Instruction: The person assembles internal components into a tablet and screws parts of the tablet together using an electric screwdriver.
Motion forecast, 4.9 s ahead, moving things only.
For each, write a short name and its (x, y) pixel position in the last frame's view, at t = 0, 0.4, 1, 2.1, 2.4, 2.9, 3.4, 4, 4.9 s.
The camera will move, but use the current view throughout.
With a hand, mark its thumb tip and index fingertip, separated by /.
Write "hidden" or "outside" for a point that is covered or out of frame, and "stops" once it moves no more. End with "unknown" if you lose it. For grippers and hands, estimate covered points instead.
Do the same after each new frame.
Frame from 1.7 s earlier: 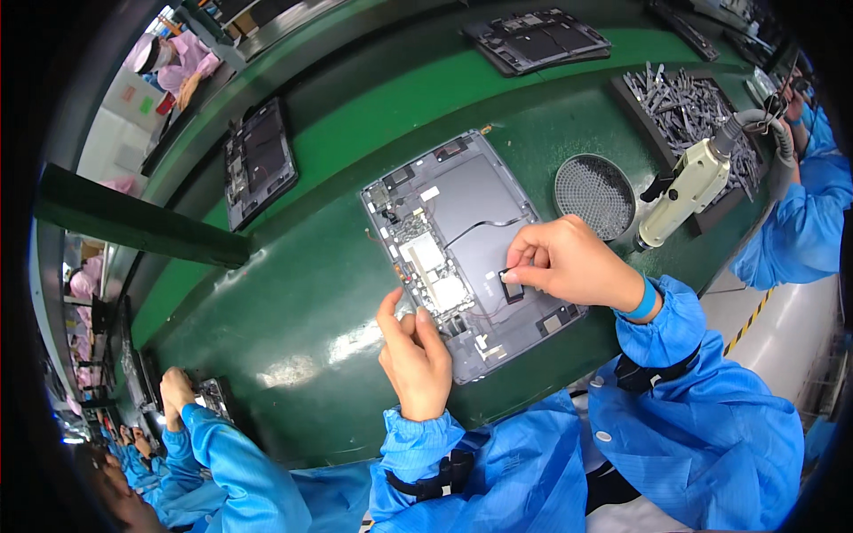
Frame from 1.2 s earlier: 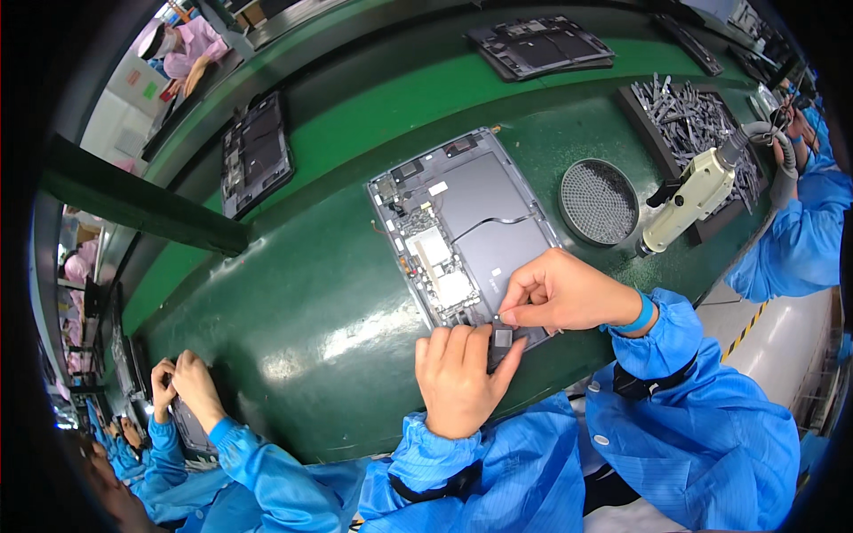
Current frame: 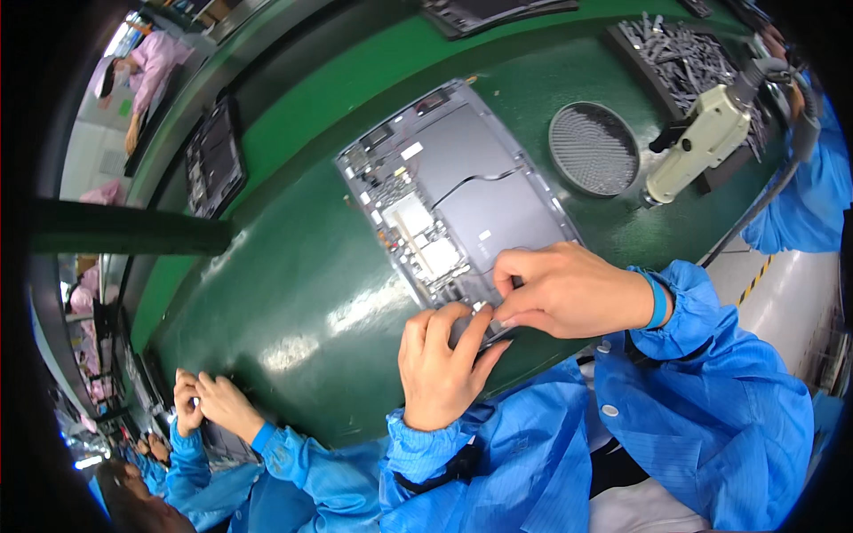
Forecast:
open gray tablet chassis: (456, 213) (474, 206) (478, 207) (440, 210) (442, 211) (446, 212) (458, 205) (477, 199) (457, 207)
cream electric screwdriver: (700, 143) (705, 151) (690, 123) (641, 224) (606, 257) (612, 294) (701, 185) (676, 123) (706, 194)
left hand: (494, 346)/(483, 310) (482, 347)/(485, 316) (473, 345)/(474, 320) (493, 334)/(486, 310) (498, 329)/(489, 306) (501, 329)/(491, 304) (491, 335)/(485, 315) (485, 339)/(481, 315) (491, 335)/(471, 313)
right hand: (515, 322)/(511, 316) (696, 152)/(722, 127) (684, 105)/(623, 111) (617, 288)/(509, 252) (610, 320)/(496, 273) (579, 384)/(514, 312) (697, 218)/(565, 190) (671, 108)/(608, 113) (748, 220)/(605, 180)

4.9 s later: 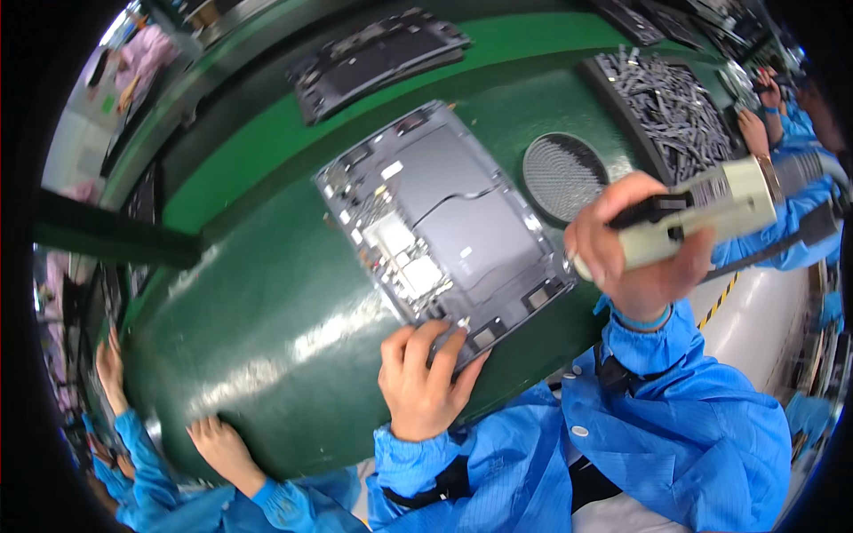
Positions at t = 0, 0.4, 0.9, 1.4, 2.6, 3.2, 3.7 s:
open gray tablet chassis: (443, 229) (414, 247) (403, 258) (409, 265) (453, 222) (441, 217) (328, 91)
open gray tablet chassis: (378, 61) (378, 61) (378, 61) (378, 61) (378, 61) (317, 89) (271, 52)
cream electric screwdriver: (686, 216) (555, 338) (536, 359) (545, 385) (681, 161) stops
left hand: (473, 356)/(455, 334) (478, 354)/(462, 331) (479, 351)/(464, 333) (480, 351)/(467, 334) (412, 303)/(402, 320) (272, 121)/(263, 141) (196, 121)/(221, 114)
right hand: (725, 237)/(595, 205) (579, 381)/(479, 330) (575, 392)/(477, 331) (525, 422)/(476, 353) (537, 268)/(517, 254) (518, 265)/(505, 265) (359, 97)/(360, 111)

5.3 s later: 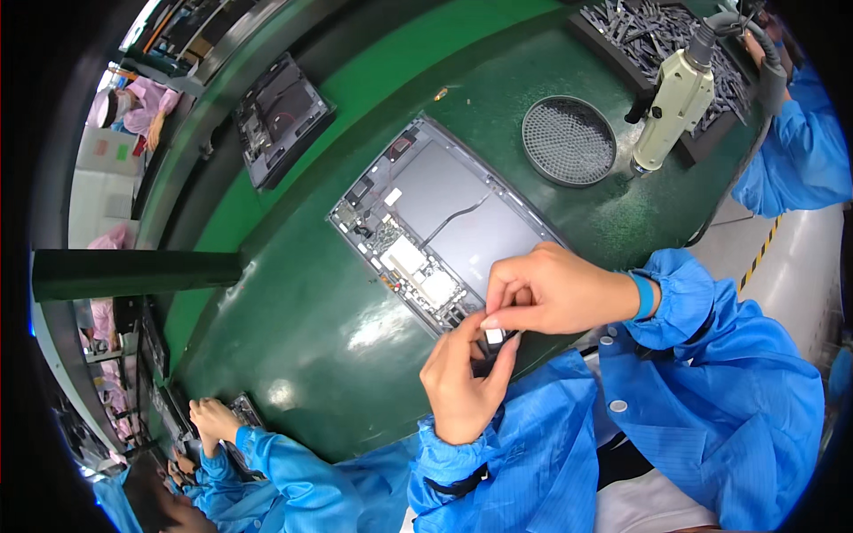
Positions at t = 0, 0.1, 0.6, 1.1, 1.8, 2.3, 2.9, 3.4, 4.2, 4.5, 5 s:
cream electric screwdriver: (673, 109) (673, 109) (673, 109) (673, 109) (673, 109) (673, 109) (673, 109) (678, 97) (601, 91) (604, 96) (613, 93)
small black speaker module: (493, 334) (480, 331) (499, 322) (503, 311) (466, 329) (496, 342) (506, 321) stops
left hand: (507, 340)/(476, 311) (488, 339)/(465, 311) (516, 321)/(494, 287) (508, 314)/(495, 296) (471, 347)/(450, 307) (487, 362)/(467, 330) (494, 352)/(487, 335) stops
right hand: (497, 326)/(496, 309) (507, 310)/(501, 293) (517, 328)/(514, 312) (519, 311)/(509, 297) (505, 288)/(498, 274) (518, 337)/(510, 329) (611, 228)/(629, 202) (634, 90)/(619, 85) (537, 100)/(547, 117) (538, 104)/(548, 115) (546, 98)/(555, 111)

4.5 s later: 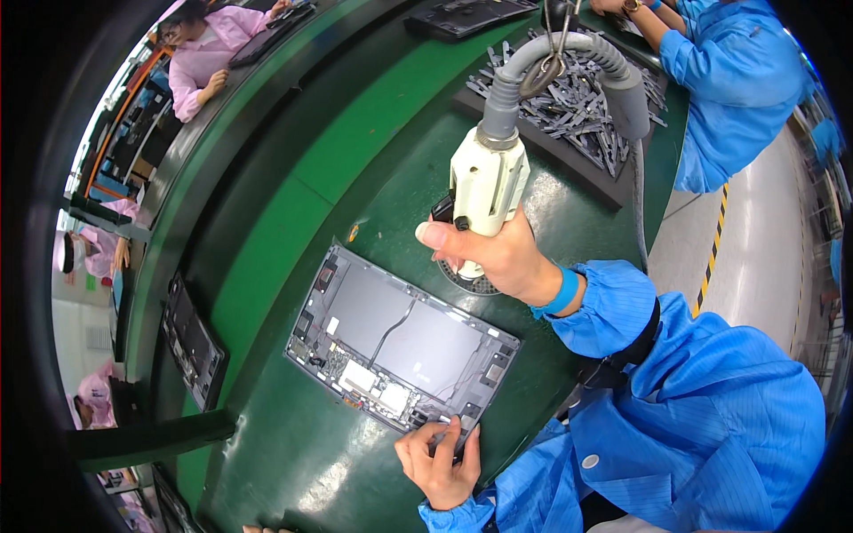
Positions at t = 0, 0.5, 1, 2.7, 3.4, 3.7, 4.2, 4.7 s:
cream electric screwdriver: (485, 191) (493, 185) (544, 185) (521, 199) (522, 213) (574, 278) (503, 399) (529, 420)
left hand: (470, 433)/(457, 423) (470, 433)/(456, 422) (464, 355)/(453, 345) (468, 436)/(450, 424) (473, 430)/(451, 420) (476, 422)/(456, 412) (477, 418)/(458, 407) (477, 414)/(461, 405)
right hand: (421, 231)/(438, 231) (426, 223)/(443, 225) (503, 205)/(465, 228) (459, 246)/(459, 237) (462, 254)/(459, 235) (555, 287)/(508, 278) (479, 439)/(458, 399) (488, 461)/(465, 426)

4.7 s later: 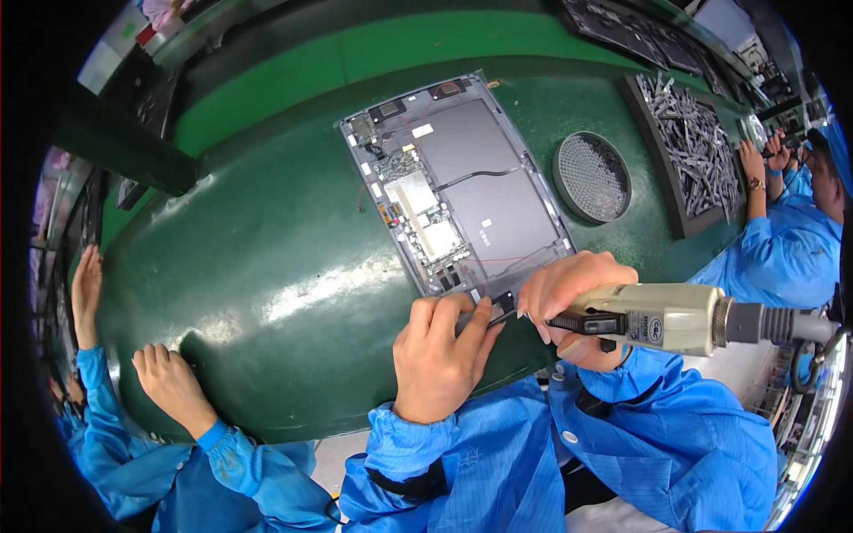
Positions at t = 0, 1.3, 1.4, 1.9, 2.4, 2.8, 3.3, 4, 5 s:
open gray tablet chassis: (456, 193) (433, 216) (434, 219) (451, 202) (466, 197) (464, 193) (443, 194) (419, 208) (298, 53)
cream electric screwdriver: (640, 317) (719, 161) (728, 166) (645, 272) (574, 320) (594, 353) (715, 191) (708, 185) (708, 185)
left hand: (487, 327)/(488, 303) (471, 349)/(463, 319) (473, 350)/(459, 316) (475, 339)/(462, 302) (480, 335)/(468, 299) (480, 336)/(467, 302) (483, 303)/(423, 257) (446, 315)/(405, 320) (265, 84)/(253, 89)
right hand: (542, 364)/(543, 305) (648, 160)/(630, 158) (667, 163)/(645, 156) (581, 335)/(543, 279) (547, 359)/(526, 301) (506, 369)/(505, 311) (674, 179)/(669, 170) (561, 279)/(562, 230) unknown

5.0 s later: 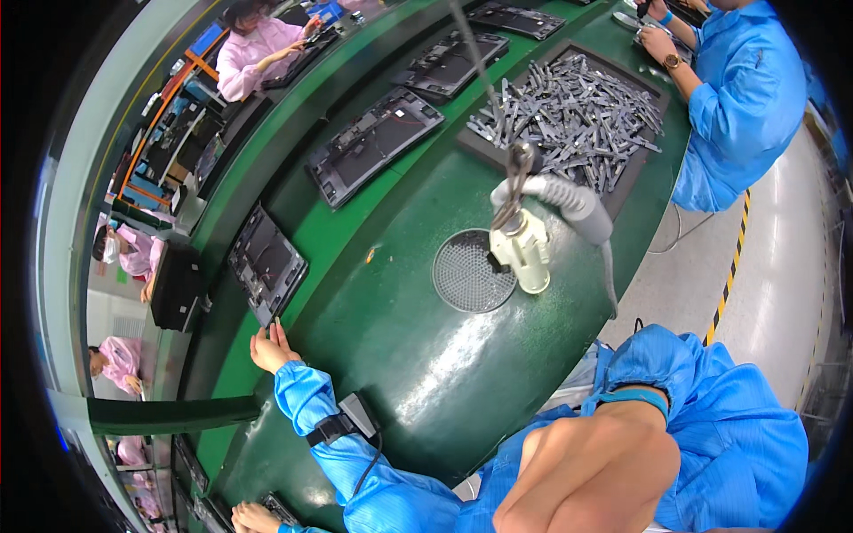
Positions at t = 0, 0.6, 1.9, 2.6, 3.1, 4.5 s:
open gray tablet chassis: (376, 145) (332, 152) (388, 369) (390, 346) (383, 358) (388, 352)
small black speaker module: hidden hidden (402, 367) (440, 368) (430, 386) (446, 397)
left hand: (259, 326)/(255, 328) (331, 190)/(320, 216) (408, 426)/(395, 428) (443, 407)/(431, 401) (437, 389)/(419, 387) (450, 418)/(442, 422)
right hand: outside outside (456, 347)/(439, 327) (429, 367)/(429, 356) (429, 375)/(426, 364) (428, 365)/(419, 360)

